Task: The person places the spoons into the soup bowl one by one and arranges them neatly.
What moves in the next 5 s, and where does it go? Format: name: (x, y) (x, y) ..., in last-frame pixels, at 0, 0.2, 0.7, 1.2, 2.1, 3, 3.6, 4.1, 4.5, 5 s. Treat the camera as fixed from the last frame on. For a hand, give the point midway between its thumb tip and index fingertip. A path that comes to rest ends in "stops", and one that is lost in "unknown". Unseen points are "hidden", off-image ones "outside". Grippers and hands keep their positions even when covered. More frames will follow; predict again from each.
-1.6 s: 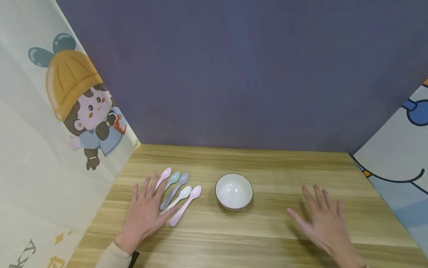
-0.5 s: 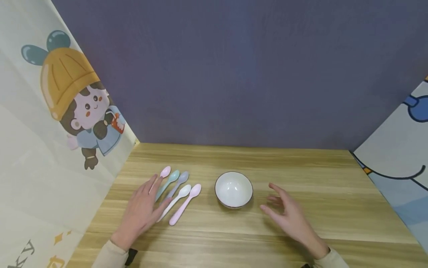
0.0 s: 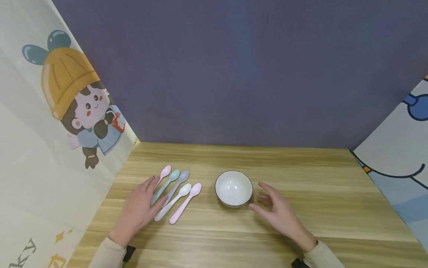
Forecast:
pink plastic spoon: (160, 179) (160, 179) (160, 179) (160, 179) (160, 179) (160, 179) (159, 179) (160, 179) (164, 177) (170, 178)
left hand: (163, 188) (160, 188) (155, 184) (152, 187) (154, 188) (155, 190) (153, 190) (152, 191) (155, 188) (162, 187)
right hand: (257, 196) (254, 196) (249, 194) stops

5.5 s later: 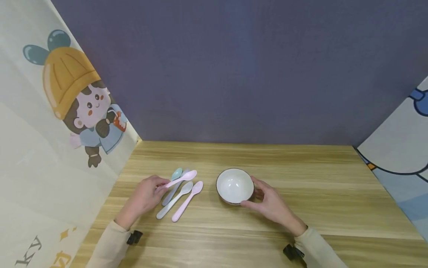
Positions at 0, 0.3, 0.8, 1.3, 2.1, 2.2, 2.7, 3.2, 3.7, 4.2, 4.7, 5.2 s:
pink plastic spoon: (179, 179) (184, 180) (190, 181) (195, 182) (202, 183) (203, 183) (211, 183) (219, 184) (224, 186) (224, 190) stops
left hand: (169, 187) (174, 188) (179, 188) (185, 187) (193, 188) (194, 188) (201, 188) (209, 187) (216, 190) (220, 193) (222, 196) (220, 198)

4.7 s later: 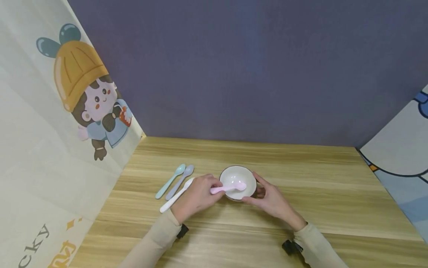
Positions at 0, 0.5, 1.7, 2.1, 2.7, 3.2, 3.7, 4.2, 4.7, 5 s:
left hand: (225, 192) (223, 194) (215, 196) (208, 196) (201, 195) (189, 190) (181, 186) (172, 182) (168, 183) (169, 186)

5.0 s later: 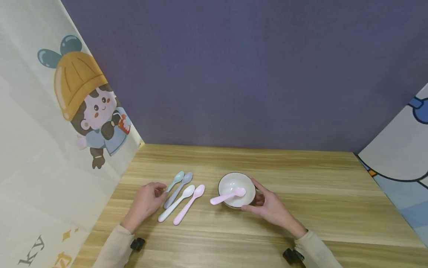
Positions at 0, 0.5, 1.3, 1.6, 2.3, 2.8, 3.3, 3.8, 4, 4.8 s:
teal plastic spoon: (171, 186) (171, 186) (170, 187) (170, 185) (172, 184) (176, 183) (179, 184) (183, 184) (185, 184) (189, 188)
left hand: (167, 193) (166, 197) (164, 197) (164, 196) (165, 194) (168, 193) (172, 193) (176, 193) (177, 194) (181, 196)

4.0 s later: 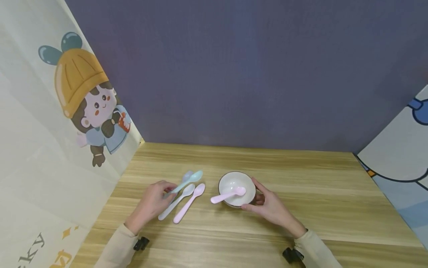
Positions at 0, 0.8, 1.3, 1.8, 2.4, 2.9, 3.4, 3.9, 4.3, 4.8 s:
teal plastic spoon: (186, 183) (190, 187) (193, 187) (196, 188) (200, 188) (204, 190) (210, 189) (215, 188) (219, 190) (224, 193)
left hand: (177, 193) (181, 195) (184, 195) (187, 196) (192, 197) (196, 197) (202, 196) (208, 194) (213, 196) (216, 200)

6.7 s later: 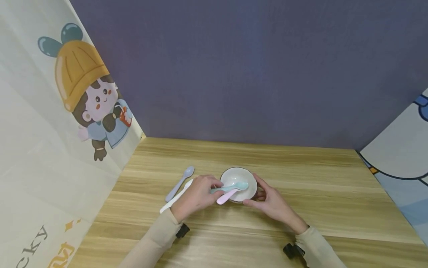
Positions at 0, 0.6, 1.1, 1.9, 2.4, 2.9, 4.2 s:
left hand: (226, 190) (226, 192) (219, 185) (210, 186) (201, 187) (195, 186) (181, 183)

